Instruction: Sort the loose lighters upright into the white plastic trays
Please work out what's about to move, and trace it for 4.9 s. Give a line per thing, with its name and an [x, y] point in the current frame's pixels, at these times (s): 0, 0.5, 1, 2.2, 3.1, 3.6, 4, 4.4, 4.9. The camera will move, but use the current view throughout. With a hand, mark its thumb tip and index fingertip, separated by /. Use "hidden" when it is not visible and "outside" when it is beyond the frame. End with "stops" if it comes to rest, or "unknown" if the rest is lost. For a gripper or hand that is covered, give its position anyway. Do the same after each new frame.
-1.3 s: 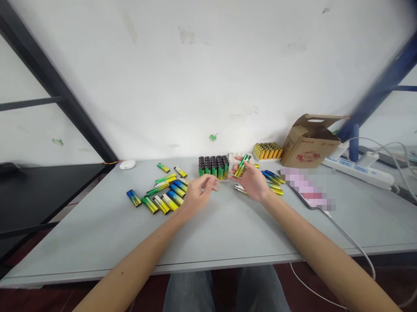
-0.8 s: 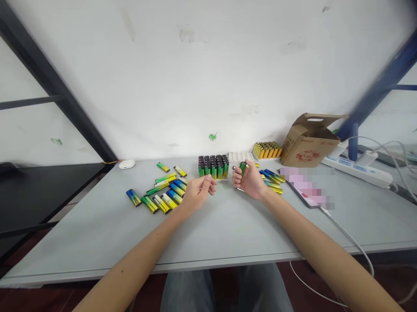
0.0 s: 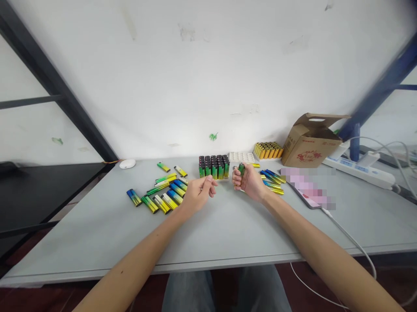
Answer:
green and yellow lighter: [241, 172] [238, 174] [238, 173] [226, 171] stops
white tray of green lighters: [214, 167] [214, 167] [214, 167] [214, 167] [214, 169] [213, 169] [214, 168] [212, 165] [205, 156]
left hand: [211, 177]/[216, 189] [212, 178]/[215, 193] [211, 178]/[215, 192] [207, 175]/[210, 188] [203, 182]/[197, 168] [205, 183]/[199, 186] [217, 195]/[206, 183] [217, 189]/[202, 177] [209, 175]/[196, 169]
right hand: [240, 164]/[240, 174] [238, 164]/[237, 176] [243, 165]/[236, 167] [231, 173]/[229, 165] [231, 179]/[231, 174] [229, 181]/[229, 184] [224, 189]/[223, 184] [222, 187]/[222, 178] [211, 171]/[216, 167]

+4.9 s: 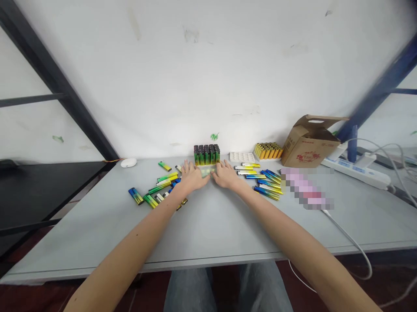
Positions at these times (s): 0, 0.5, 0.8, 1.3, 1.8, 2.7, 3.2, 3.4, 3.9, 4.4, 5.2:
white slotted plastic tray: [242, 157] [242, 157] [242, 157] [234, 161] [217, 178] [217, 185] stops
left hand: [210, 175]/[197, 169] [206, 170]/[195, 162] [206, 169]/[196, 167] [207, 177]/[205, 173] [211, 184]/[210, 176] [205, 191]/[208, 178] [211, 191]/[212, 179] [205, 178]/[200, 171] [177, 170]/[173, 170] [175, 171]/[173, 170] [178, 172]/[179, 174]
right hand: [212, 171]/[217, 167] [211, 167]/[215, 163] [220, 165]/[222, 160] [231, 170]/[230, 167] [230, 175]/[221, 170] [240, 185]/[234, 170] [221, 193]/[219, 180] stops

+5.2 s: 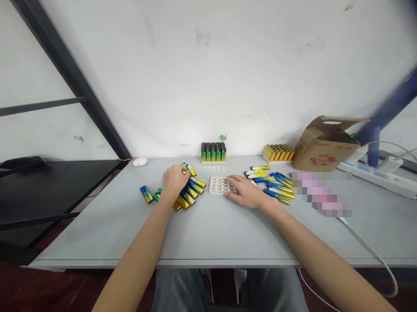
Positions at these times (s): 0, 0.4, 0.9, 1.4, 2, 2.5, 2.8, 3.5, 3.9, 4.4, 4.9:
blue and yellow lighter: [184, 172] [200, 184] [207, 185] [210, 183] [206, 177] [219, 172] [233, 171] [240, 175] [236, 177] stops
left hand: [187, 172]/[187, 173] [204, 192]/[207, 179] [210, 190]/[212, 186] [212, 182]/[210, 185] [208, 167]/[210, 165] [221, 180]/[230, 177] [231, 191]/[238, 186] [218, 179]/[220, 182] [218, 180]/[220, 183] [217, 179]/[219, 183] [211, 176]/[213, 181]
right hand: [227, 193]/[224, 181] [227, 193]/[223, 181] [231, 190]/[229, 179] [230, 191]/[227, 180] [226, 189]/[223, 179] [232, 167]/[222, 178] [231, 169]/[229, 172] [237, 164]/[242, 180] [237, 164]/[235, 180] [234, 171]/[237, 182] [232, 170]/[234, 182]

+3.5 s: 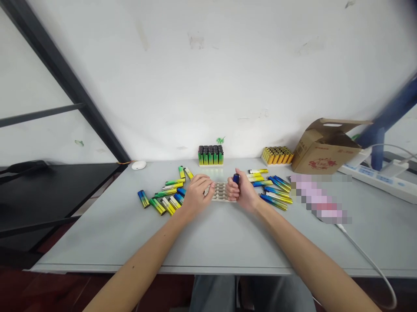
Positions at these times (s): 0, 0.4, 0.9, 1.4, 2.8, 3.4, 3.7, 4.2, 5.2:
blue and yellow lighter: [236, 180] [232, 183] [233, 182] [230, 182] [218, 177] [215, 178] [211, 178] stops
left hand: [213, 184]/[216, 187] [214, 185]/[216, 187] [213, 183]/[215, 187] [207, 181]/[210, 185] [216, 205]/[211, 186] [215, 204]/[212, 186] [215, 204]/[213, 187] [215, 202]/[208, 189] [214, 203]/[209, 186]
right hand: [233, 169]/[238, 186] [232, 169]/[230, 185] [230, 176]/[233, 187] [228, 175]/[230, 186] [215, 178]/[215, 177] [213, 180]/[211, 175] [211, 182]/[210, 171] [258, 180]/[254, 179] [256, 186]/[255, 183]

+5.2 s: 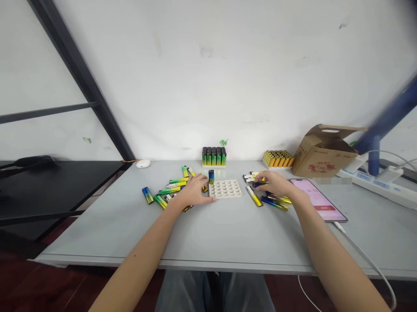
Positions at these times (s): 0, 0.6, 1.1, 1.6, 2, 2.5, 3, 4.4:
blue and yellow lighter: [260, 185] [253, 169] [249, 172] [251, 174] [248, 176] [244, 178] [229, 171] [220, 178]
right hand: [257, 187]/[256, 184] [251, 161]/[250, 166] [249, 162]/[249, 177] [249, 166]/[253, 179] [245, 169]/[249, 180] [242, 168]/[242, 182] [228, 174]/[223, 170] [246, 184]/[242, 180]

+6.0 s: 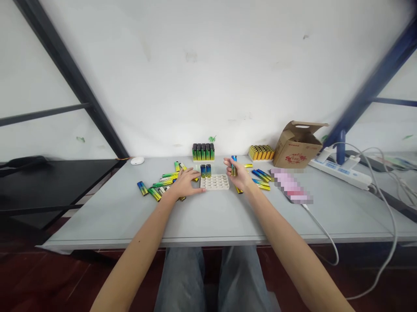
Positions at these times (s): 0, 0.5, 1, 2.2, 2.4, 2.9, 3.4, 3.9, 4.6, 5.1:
blue and yellow lighter: [234, 166] [227, 170] [228, 168] [215, 164] [214, 167] [214, 170] stops
blue and yellow lighter: hidden [257, 182] [257, 182] [257, 182] [257, 182] [257, 182] [257, 182] [254, 183] [228, 161] [223, 164]
right hand: [230, 157]/[227, 158] [227, 160]/[228, 173] [227, 163]/[229, 172] [212, 165]/[211, 163] [213, 168]/[210, 167] [215, 174]/[212, 172] [226, 173]/[224, 168] [253, 183]/[249, 180] [226, 153]/[227, 159] [227, 151]/[223, 161]

